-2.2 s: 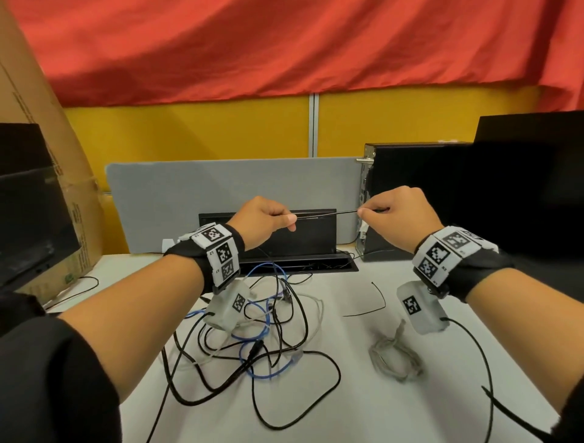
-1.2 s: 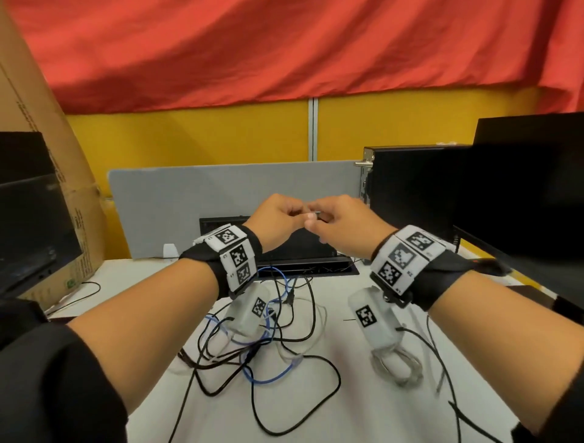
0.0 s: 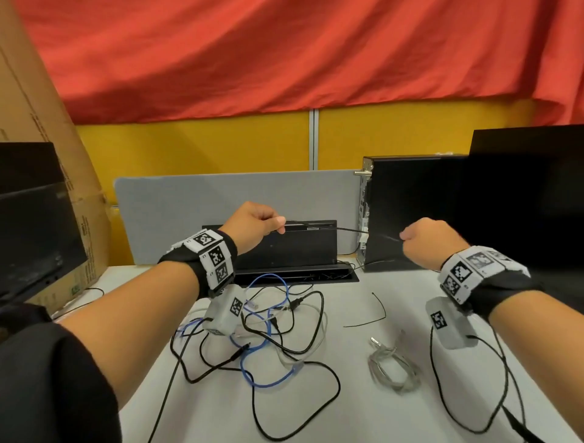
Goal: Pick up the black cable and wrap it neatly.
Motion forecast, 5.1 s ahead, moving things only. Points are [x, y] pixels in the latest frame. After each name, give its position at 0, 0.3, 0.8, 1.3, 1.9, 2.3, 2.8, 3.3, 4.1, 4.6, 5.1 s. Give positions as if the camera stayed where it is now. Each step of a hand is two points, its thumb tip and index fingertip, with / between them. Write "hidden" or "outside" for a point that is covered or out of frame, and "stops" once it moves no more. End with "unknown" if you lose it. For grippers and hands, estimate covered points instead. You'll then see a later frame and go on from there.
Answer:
thin black USB cable: [347, 229] [318, 221] [325, 223] [341, 229] [323, 226] [331, 230] [337, 226] [340, 230] [338, 224] [296, 237] [318, 242]
left hand: [285, 217]/[285, 233] [318, 222]/[315, 238] [309, 221]/[307, 237] [281, 229]/[281, 245] [320, 225]/[320, 241] [310, 225]/[306, 246] [282, 225]/[278, 241] [270, 237]/[270, 246] [319, 226]/[338, 220] [295, 222]/[298, 195] [311, 254]/[338, 241]
right hand: [406, 244]/[401, 243] [315, 227]/[306, 226] [340, 217]/[339, 219] [395, 223]/[391, 230] [323, 234]/[313, 220] [350, 222]/[345, 225] [379, 221]/[375, 223] [396, 222]/[395, 231] [344, 230]/[337, 238] [314, 260]/[331, 283] [326, 221]/[336, 238]

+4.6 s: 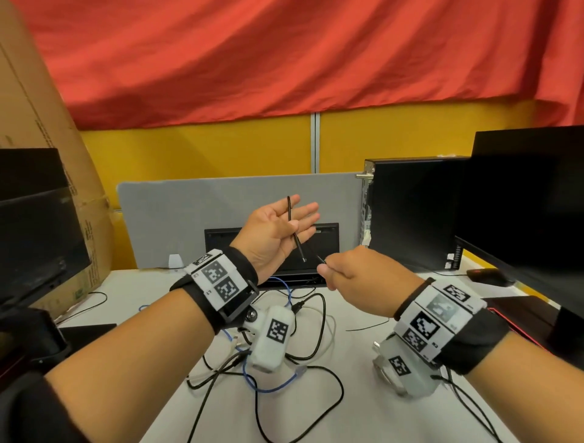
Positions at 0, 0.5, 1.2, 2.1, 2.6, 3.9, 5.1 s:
thin black USB cable: [297, 241] [319, 246] [331, 232] [299, 243] [321, 238] [313, 255] [302, 243]
left hand: [296, 226]/[299, 199] [313, 258]/[340, 245] [324, 224]/[343, 239] [300, 226]/[300, 215] [324, 227]/[352, 238] [319, 239]/[336, 232] [302, 215]/[314, 216]
right hand: [316, 263]/[333, 286] [327, 224]/[337, 242] [344, 219]/[332, 236] [313, 248]/[329, 274] [327, 209]/[341, 227] [327, 220]/[331, 237] [308, 278]/[312, 301]

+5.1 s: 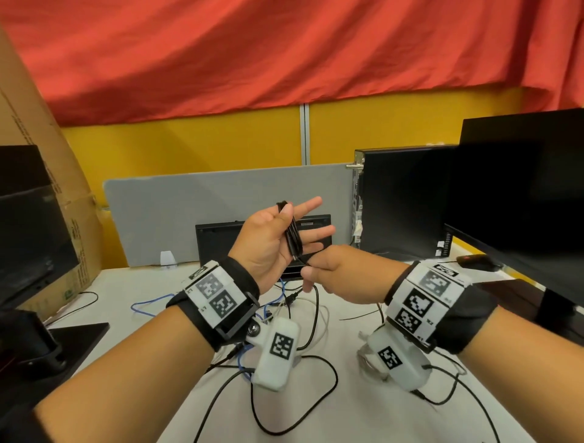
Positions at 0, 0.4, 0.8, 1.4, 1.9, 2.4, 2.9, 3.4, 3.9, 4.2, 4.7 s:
thin black USB cable: [292, 234] [304, 252] [309, 246] [290, 236] [282, 237] [305, 259] [314, 236] [287, 240] [305, 254] [311, 253] [318, 265]
left hand: [291, 205]/[303, 206] [314, 233]/[333, 234] [316, 227]/[340, 232] [286, 203]/[304, 207] [286, 216]/[298, 216] [313, 240]/[325, 253] [302, 207]/[331, 214] [284, 211]/[299, 222] [309, 229]/[314, 253] [309, 228]/[326, 259] [302, 241]/[321, 260]
right hand: [299, 268]/[304, 291] [316, 217]/[327, 238] [320, 205]/[320, 214] [303, 249]/[299, 270] [311, 253]/[316, 276] [325, 212]/[331, 227] [327, 240]/[324, 256] [306, 276]/[310, 291] [309, 243]/[306, 251] [322, 238]/[323, 242] [314, 236]/[305, 209]

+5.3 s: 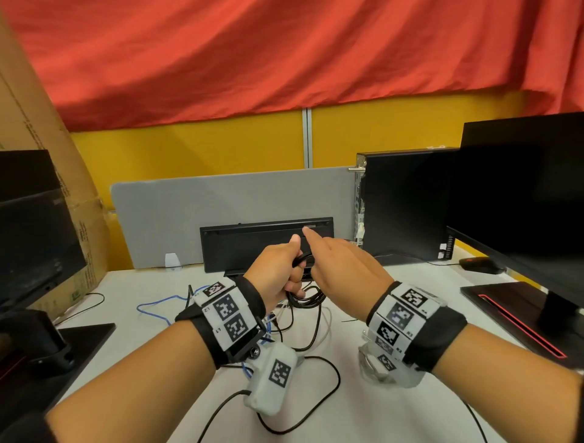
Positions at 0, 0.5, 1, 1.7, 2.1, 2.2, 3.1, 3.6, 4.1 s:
thin black USB cable: [306, 285] [308, 278] [305, 285] [310, 281] [307, 272] [310, 270] [319, 277] [309, 263] [301, 271]
left hand: [297, 235]/[305, 262] [297, 246]/[306, 257] [298, 252]/[300, 256] [303, 242]/[307, 265] [296, 235]/[302, 256] [298, 234]/[306, 254] [306, 275]/[318, 257] [296, 245]/[312, 240] [290, 250]/[294, 256]
right hand: [312, 259]/[302, 225] [313, 251]/[309, 255] [314, 258]/[302, 253] [315, 238]/[318, 240] [308, 256]/[311, 226] [311, 257]/[313, 227] [324, 259]/[318, 256] [320, 246]/[312, 244] [326, 262]/[322, 270]

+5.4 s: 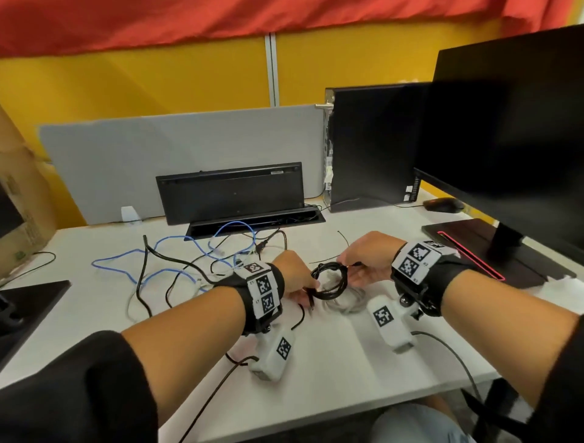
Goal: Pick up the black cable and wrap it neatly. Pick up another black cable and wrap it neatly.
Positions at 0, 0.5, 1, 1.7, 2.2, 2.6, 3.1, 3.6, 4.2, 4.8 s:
thick black cable: [182, 262] [182, 262] [272, 237] [265, 212] [278, 158] [283, 153] [253, 139] [279, 144] [283, 160] [279, 162]
left hand: [318, 284]/[311, 285] [325, 277]/[318, 278] [269, 241]/[268, 247] [264, 220]/[266, 232] [221, 159]/[223, 176] [226, 140]/[225, 158] [261, 132]/[256, 153] [238, 141]/[227, 162] [252, 152]/[246, 169] [240, 166]/[235, 184]
right hand: [343, 264]/[341, 267] [346, 261]/[348, 263] [313, 242]/[323, 243] [272, 178]/[266, 190] [346, 130]/[339, 140] [343, 151]/[358, 172] [260, 141]/[274, 151] [320, 136]/[341, 156] [311, 162]/[300, 161] [316, 152]/[321, 159]

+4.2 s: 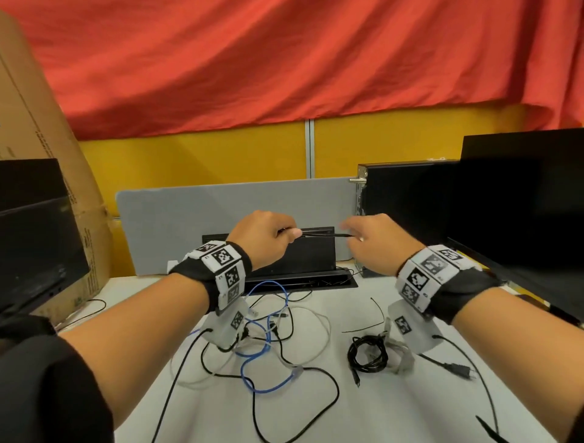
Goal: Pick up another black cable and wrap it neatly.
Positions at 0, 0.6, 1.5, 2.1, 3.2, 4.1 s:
thick black cable: [324, 235] [321, 236] [310, 242] [312, 253] [287, 245] [300, 254]
left hand: [297, 227]/[290, 241] [285, 238]/[280, 254] [292, 236]/[284, 254] [287, 259]/[288, 276] [293, 220]/[300, 209] [301, 245]/[323, 252]
right hand: [349, 237]/[339, 234] [354, 228]/[358, 233] [323, 241]/[319, 233] [340, 242]/[331, 241] [313, 278]/[318, 294] [311, 226]/[313, 232]

